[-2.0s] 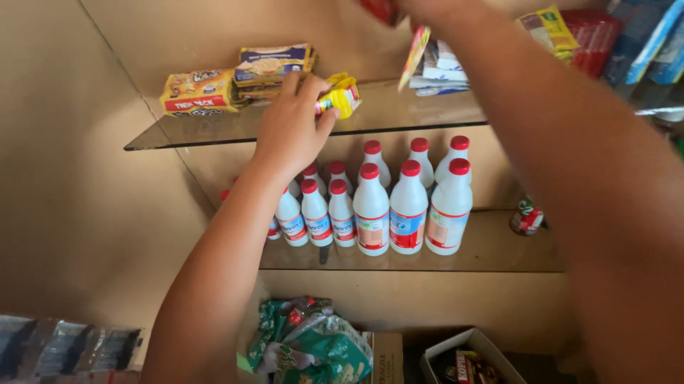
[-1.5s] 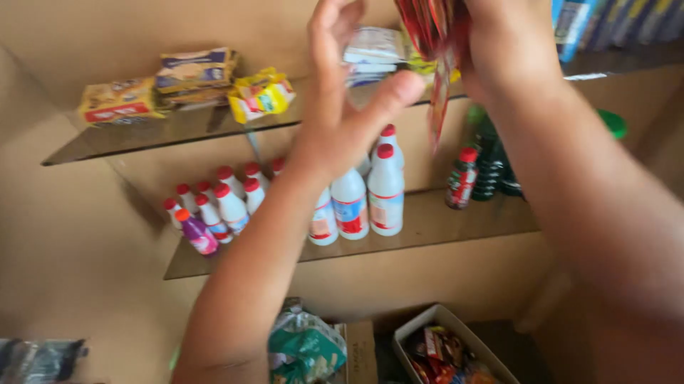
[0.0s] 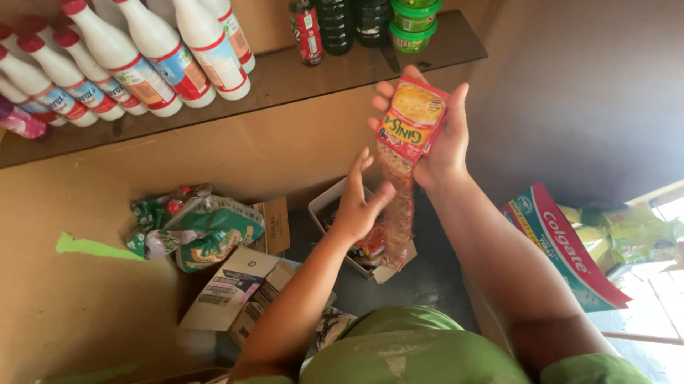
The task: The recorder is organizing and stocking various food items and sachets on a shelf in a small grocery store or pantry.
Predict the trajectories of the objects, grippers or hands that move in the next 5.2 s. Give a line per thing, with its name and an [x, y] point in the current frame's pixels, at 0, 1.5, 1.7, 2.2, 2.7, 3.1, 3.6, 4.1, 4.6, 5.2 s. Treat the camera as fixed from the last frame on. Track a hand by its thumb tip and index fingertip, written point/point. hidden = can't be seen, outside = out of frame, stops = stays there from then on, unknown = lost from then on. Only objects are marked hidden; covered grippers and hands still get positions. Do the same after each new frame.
red Ginisa sachet strip: [406, 139] [373, 151] [383, 137] [403, 142] [375, 162] [415, 126] [397, 137] [391, 143] [423, 128] [375, 159]
left hand: [397, 197]/[364, 153] [358, 128]/[347, 127] [365, 122]/[346, 121] [366, 171]/[363, 169] [361, 129]/[350, 134] [377, 165]/[376, 166] [381, 129]/[377, 128] [366, 112]/[339, 94] [382, 175]/[380, 167] [371, 130]/[360, 134]
right hand: [470, 87]/[409, 69] [414, 111]/[374, 95] [384, 126]/[389, 93] [425, 94]/[439, 71] [391, 135]/[380, 110] [441, 81]/[459, 56] [406, 122]/[409, 91] [375, 153]/[395, 103] [444, 92]/[464, 62] [398, 133]/[396, 103]

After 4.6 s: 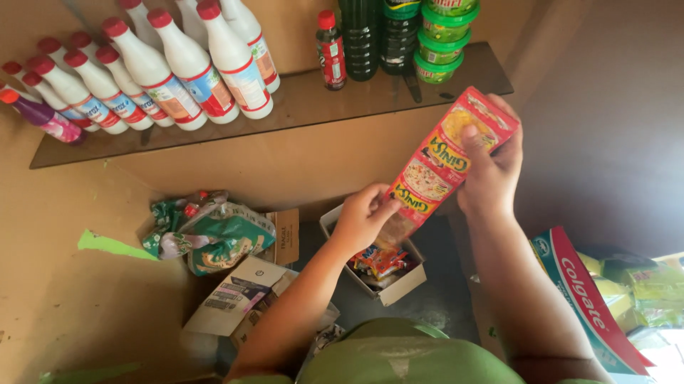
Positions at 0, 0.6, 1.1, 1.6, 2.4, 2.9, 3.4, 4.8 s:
red Ginisa sachet strip: [444, 160] [394, 187] [408, 171] [415, 162] [400, 171] [399, 164] [394, 177] outside
left hand: [399, 201]/[398, 193] [392, 159]/[381, 162] [376, 164]/[372, 156] [375, 204]/[369, 196] [360, 165]/[358, 166] [360, 198]/[352, 190] [383, 200]/[367, 181] outside
right hand: [467, 128]/[489, 101] [418, 165]/[419, 134] [412, 160]/[438, 122] [432, 148]/[468, 112] [406, 161]/[444, 108] [403, 164]/[441, 106] [398, 178]/[417, 122] outside

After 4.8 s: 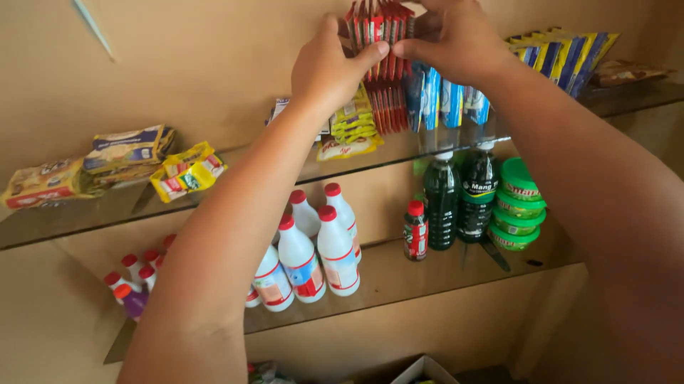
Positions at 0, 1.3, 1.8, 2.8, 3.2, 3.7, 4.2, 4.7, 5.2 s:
red Ginisa sachet strip: [381, 38] [390, 53] [381, 63] hidden hidden hidden hidden hidden hidden
yellow Knorr sachet strip: [188, 173] [188, 173] [188, 173] [177, 174] [271, 246] [373, 298] [478, 340] [551, 354] [486, 365]
left hand: [387, 48]/[349, 29] [375, 61]/[357, 32] [372, 108]/[355, 69] [187, 177]/[163, 171] [275, 249]/[258, 239] [346, 289]/[349, 287] [433, 371]/[428, 366] outside [450, 376]/[442, 343]
right hand: [399, 51]/[397, 7] [407, 62]/[411, 29] [411, 57]/[416, 46] [233, 192]/[208, 150] [320, 253]/[327, 222] [422, 340]/[414, 310] [526, 304]/[522, 287] [632, 301]/[574, 270] [507, 355]/[491, 328]

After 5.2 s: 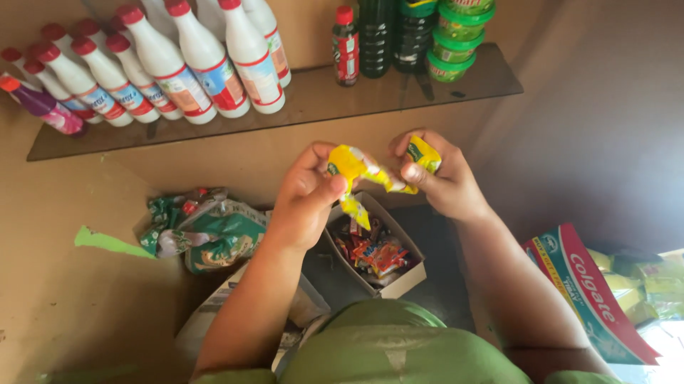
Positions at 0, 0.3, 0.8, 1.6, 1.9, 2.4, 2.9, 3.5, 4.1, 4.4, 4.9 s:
yellow Knorr sachet strip: [379, 174] [375, 176] [333, 143] [377, 121] [349, 124] [370, 132] [386, 118] [366, 109] outside outside outside
left hand: [341, 179]/[343, 158] [327, 170]/[332, 166] [294, 139]/[300, 132] [325, 161]/[326, 150] [313, 110]/[306, 106] [353, 130]/[348, 132] [370, 188]/[360, 154] [318, 111]/[299, 100] [337, 18]/outside outside outside
right hand: [404, 169]/[400, 152] [425, 141]/[389, 133] [340, 167]/[340, 117] [399, 82]/[413, 54] [351, 138]/[358, 103] [367, 134]/[379, 94] [392, 108]/[398, 85] [354, 116]/[373, 75] outside outside outside

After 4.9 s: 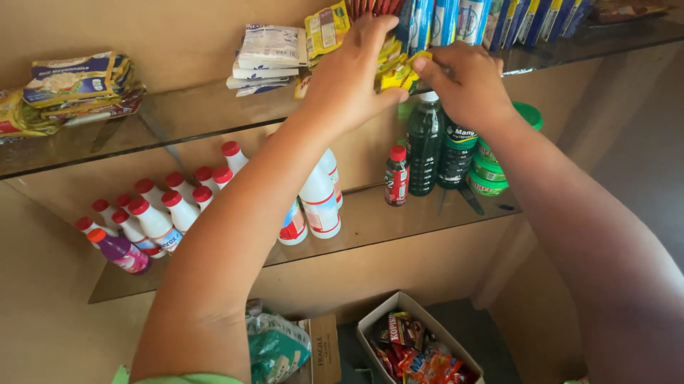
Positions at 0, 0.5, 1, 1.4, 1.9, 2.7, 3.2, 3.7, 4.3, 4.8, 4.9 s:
blue and gold mayonnaise sachet strip: [78, 81] [78, 81] [78, 81] [78, 81] [78, 81] [78, 81] [78, 81] [112, 74] [125, 10] [346, 210] [368, 232]
left hand: [403, 93]/[391, 22] [412, 102]/[386, 56] [393, 82]/[386, 57] [390, 86]/[384, 53] [378, 87]/[373, 63] [389, 87]/[379, 51] [240, 58]/[218, 24] [159, 108]/[71, 30] [138, 28]/[95, 12] [291, 236]/[331, 208] [318, 242]/[366, 231]
right hand: [419, 66]/[425, 66] [418, 85]/[421, 54] [417, 78]/[421, 43] [410, 79]/[421, 38] [412, 82]/[410, 54] [416, 73]/[432, 44] [287, 83]/[288, 65] [160, 128]/[155, 95] [188, 100]/[186, 30] [371, 203]/[370, 195] [400, 229]/[399, 233]

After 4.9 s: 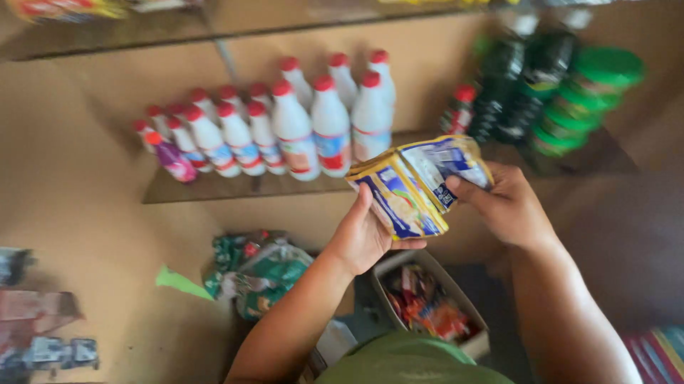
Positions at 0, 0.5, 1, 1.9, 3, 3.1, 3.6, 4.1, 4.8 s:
blue and gold mayonnaise sachet strip: [417, 183] [498, 255] [563, 288] [544, 286] [556, 306] [552, 300] [571, 243] [541, 265] [580, 248]
left hand: [364, 188]/[413, 183] [412, 244]/[461, 250] [518, 296]/[518, 272] [533, 264]/[536, 250] [575, 291]/[557, 260] [556, 272]/[539, 255] [521, 275]/[510, 255] [541, 264]/[531, 261] [512, 317]/[535, 282]
right hand: [453, 184]/[449, 188] [586, 240]/[580, 217] [660, 275]/[642, 246] [569, 304]/[597, 239] [595, 314]/[572, 274] [625, 316]/[592, 262] [643, 244]/[647, 217] [590, 258]/[574, 242] [625, 255]/[624, 229]

